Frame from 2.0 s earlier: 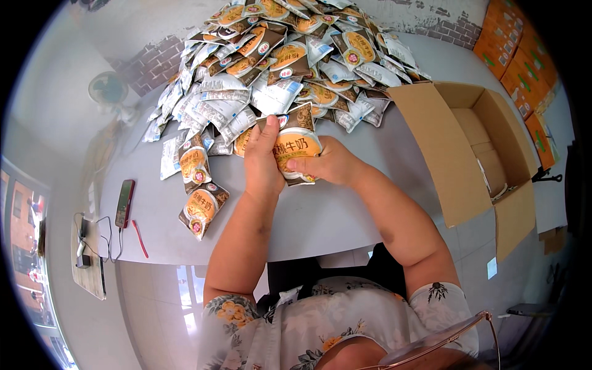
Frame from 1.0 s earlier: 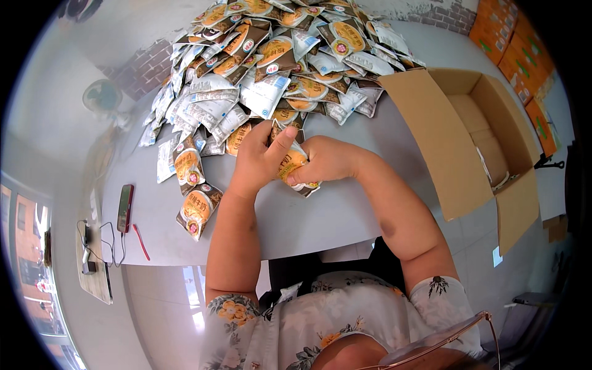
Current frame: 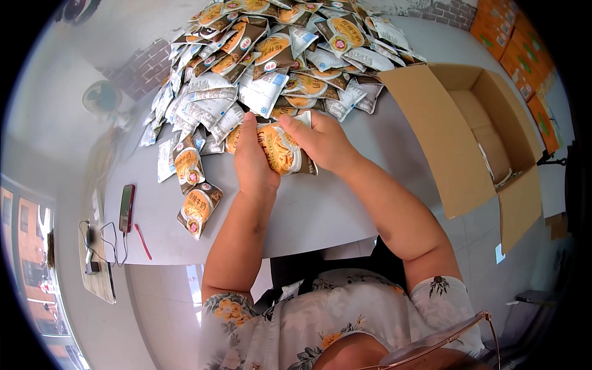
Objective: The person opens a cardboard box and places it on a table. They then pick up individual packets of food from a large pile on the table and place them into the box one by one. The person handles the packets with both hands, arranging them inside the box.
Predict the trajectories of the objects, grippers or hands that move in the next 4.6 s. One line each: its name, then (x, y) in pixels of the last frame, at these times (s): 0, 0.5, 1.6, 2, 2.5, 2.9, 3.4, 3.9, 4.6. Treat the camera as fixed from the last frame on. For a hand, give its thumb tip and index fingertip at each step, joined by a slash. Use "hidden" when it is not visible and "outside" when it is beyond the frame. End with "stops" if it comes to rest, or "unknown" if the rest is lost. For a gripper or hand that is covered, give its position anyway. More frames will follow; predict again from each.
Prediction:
brown and white milk pouch: (285, 148) (295, 153) (254, 127) (299, 123) (296, 131) (293, 130) (293, 129) (297, 125) (305, 121)
left hand: (248, 114)/(264, 114) (271, 124)/(280, 131) (219, 125)/(243, 109) (297, 132)/(301, 115) (312, 145)/(306, 125) (298, 136)/(295, 120) (294, 133)/(295, 116) (297, 137)/(299, 115) (297, 136)/(305, 120)
right hand: (287, 117)/(287, 131) (300, 101)/(310, 129) (285, 116)/(278, 116) (314, 91)/(302, 94) (317, 86)/(301, 93) (316, 88)/(304, 102) (318, 84)/(304, 105) (303, 107)/(290, 94) (304, 106)/(314, 119)

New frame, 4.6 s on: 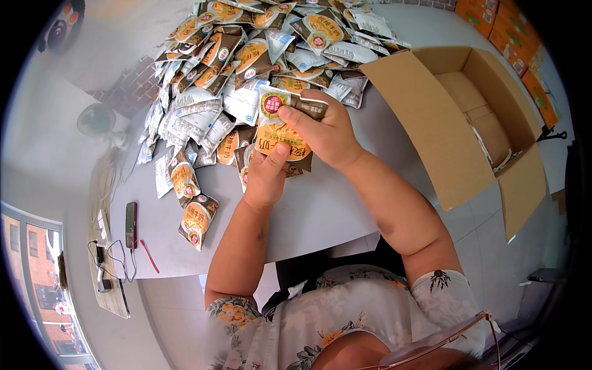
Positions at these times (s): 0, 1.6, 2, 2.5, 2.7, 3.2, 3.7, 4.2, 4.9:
brown and white milk pouch: (287, 126) (307, 102) (288, 130) (287, 141) (286, 144) (284, 141) (274, 133) (282, 133) (274, 147)
left hand: (280, 143)/(289, 124) (289, 143)/(283, 122) (262, 125)/(284, 124) (280, 142)/(281, 148) (281, 143)/(281, 145) (274, 141)/(279, 140) (262, 139)/(272, 133) (256, 122)/(264, 120) (236, 122)/(259, 120)
right hand: (283, 111)/(296, 122) (313, 83)/(303, 85) (289, 100)/(283, 103) (286, 102)/(282, 116) (291, 95)/(279, 115) (291, 95)/(279, 115) (283, 104)/(271, 117) (274, 132)/(269, 122) (270, 151)/(265, 136)

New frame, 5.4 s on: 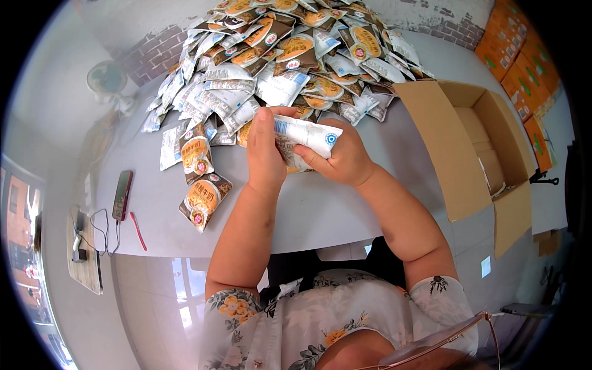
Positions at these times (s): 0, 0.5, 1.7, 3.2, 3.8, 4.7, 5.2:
brown and white milk pouch: (303, 141) (306, 142) (309, 144) (308, 142) (298, 136) (316, 116) (313, 122)
left hand: (261, 109)/(292, 112) (280, 124)/(291, 127) (288, 129)/(293, 134) (285, 117)/(293, 121) (260, 111)/(274, 110) (320, 124)/(308, 110) (326, 127)/(312, 111)
right hand: (298, 153)/(298, 136) (301, 162)/(310, 141) (316, 141)/(320, 132) (319, 132)/(315, 127) (312, 123)/(307, 126) (345, 93)/(334, 96) (344, 93)/(335, 105)

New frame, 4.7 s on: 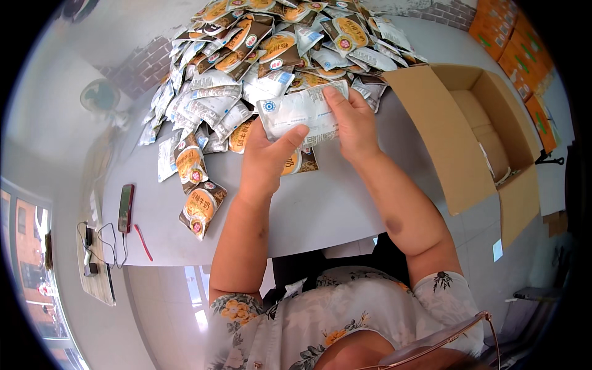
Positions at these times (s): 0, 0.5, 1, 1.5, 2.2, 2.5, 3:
brown and white milk pouch: (302, 116) (298, 122) (296, 135) (298, 134) (297, 113) (309, 118) (309, 131)
left hand: (304, 125)/(293, 110) (310, 127)/(296, 111) (310, 131)/(301, 119) (301, 127)/(296, 118) (302, 134)/(297, 109) (260, 140)/(318, 116) (311, 135)/(312, 129)
right hand: (330, 89)/(319, 92) (329, 89)/(321, 102) (317, 93)/(300, 107) (321, 89)/(303, 105) (323, 95)/(311, 97) (328, 89)/(318, 86) (313, 101)/(309, 98)

